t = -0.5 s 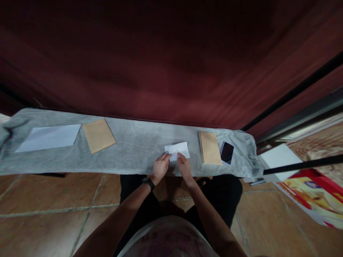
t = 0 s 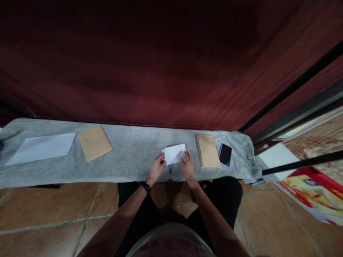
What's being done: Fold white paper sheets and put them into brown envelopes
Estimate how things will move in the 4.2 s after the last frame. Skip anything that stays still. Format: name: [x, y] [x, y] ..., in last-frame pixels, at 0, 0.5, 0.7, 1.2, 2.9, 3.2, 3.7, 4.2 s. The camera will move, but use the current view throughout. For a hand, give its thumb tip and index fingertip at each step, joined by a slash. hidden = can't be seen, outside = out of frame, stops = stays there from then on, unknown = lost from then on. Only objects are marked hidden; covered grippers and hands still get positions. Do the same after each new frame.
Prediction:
folded white paper sheet: [175, 153] [176, 151] [173, 145] [174, 151] [169, 154] stops
left hand: [165, 162]/[167, 156] [163, 155]/[163, 154] [163, 150]/[160, 147] [169, 158]/[167, 154] [174, 173]/[174, 164] [176, 167]/[176, 158] [166, 160]/[166, 151] [172, 157]/[171, 148]
right hand: [182, 159]/[183, 152] [185, 155]/[184, 155] [186, 151]/[184, 151] [187, 146]/[184, 146] [184, 147]/[181, 145] [184, 147]/[183, 142] [171, 158]/[173, 150] [181, 159]/[184, 151]

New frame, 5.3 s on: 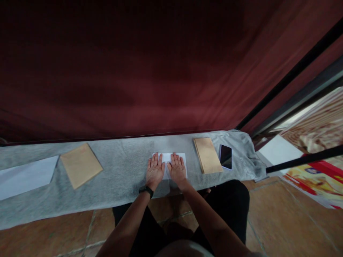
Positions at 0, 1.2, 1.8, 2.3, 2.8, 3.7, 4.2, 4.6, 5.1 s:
folded white paper sheet: [168, 165] [169, 166] [169, 166] [169, 165] [169, 165] [172, 164] [171, 172] [167, 166] [167, 165]
left hand: [163, 164]/[161, 156] [160, 177]/[157, 167] [165, 180]/[166, 168] [162, 174]/[159, 163] [164, 165]/[161, 156] [160, 177]/[163, 165] [158, 186]/[167, 178] [157, 179]/[158, 178] [157, 173]/[157, 175]
right hand: [169, 165]/[172, 156] [179, 178]/[182, 168] [173, 182]/[175, 171] [177, 176]/[179, 166] [176, 162]/[178, 154] [185, 162]/[186, 163] [185, 177]/[184, 179] [184, 178]/[182, 171] [179, 167]/[179, 169]

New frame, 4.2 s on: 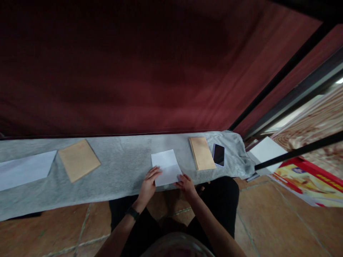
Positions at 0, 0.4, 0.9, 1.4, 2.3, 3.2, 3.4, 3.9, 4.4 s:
folded white paper sheet: [167, 168] [163, 162] stops
left hand: [154, 180]/[162, 173] [153, 174]/[155, 173] [153, 168]/[153, 170] [153, 167]/[150, 160] [167, 168]/[167, 160] [159, 169]/[158, 160] [162, 167]/[160, 158] [162, 165]/[159, 157] [159, 165]/[156, 157]
right hand: [180, 172]/[179, 174] [179, 174]/[177, 167] [175, 164]/[174, 166] [175, 164]/[176, 162] [167, 171]/[166, 162] [167, 166]/[169, 157] [169, 166]/[171, 156] [169, 165]/[171, 156] [163, 165]/[165, 157]

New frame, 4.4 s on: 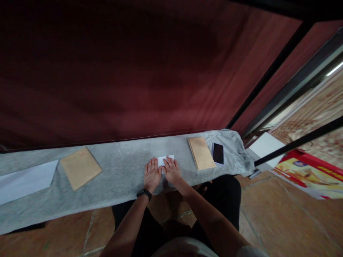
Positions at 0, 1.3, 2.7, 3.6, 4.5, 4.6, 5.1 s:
folded white paper sheet: [163, 163] [165, 164] [163, 168] [170, 162] stops
right hand: [164, 167]/[165, 160] [170, 167]/[172, 158] [170, 177]/[173, 166] [180, 156]/[177, 150] [173, 174]/[172, 165] [174, 172]/[174, 164] [172, 166]/[172, 158]

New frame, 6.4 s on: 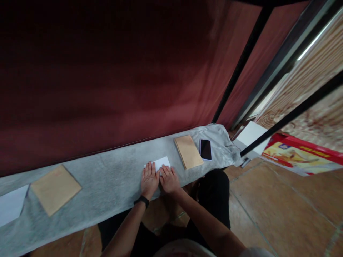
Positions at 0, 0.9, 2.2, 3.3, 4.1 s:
left hand: [158, 172]/[154, 164] [161, 190]/[162, 179] [153, 182]/[148, 173] [150, 173]/[147, 164] [155, 178]/[152, 168]
right hand: [161, 176]/[162, 168] [164, 181]/[163, 173] [166, 183]/[167, 172] [167, 182]/[167, 172] [162, 173]/[161, 163]

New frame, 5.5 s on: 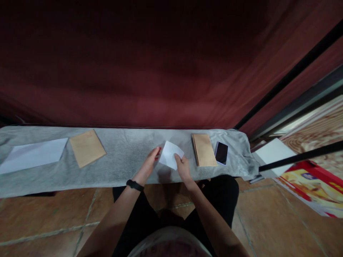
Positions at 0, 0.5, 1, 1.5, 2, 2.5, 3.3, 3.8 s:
folded white paper sheet: [171, 155] [168, 158] [167, 160] [168, 159] [167, 160] stops
left hand: [159, 150]/[164, 151] [159, 155]/[161, 153] [171, 164]/[171, 156] [164, 164]/[164, 155] [161, 163]/[159, 153] [177, 164]/[180, 158] unknown
right hand: [176, 156]/[171, 154] [176, 160]/[178, 161] [179, 165]/[178, 166] [169, 164]/[171, 155] [176, 163]/[178, 155] [172, 177]/[172, 168] [174, 175]/[170, 167] [174, 175]/[170, 167]

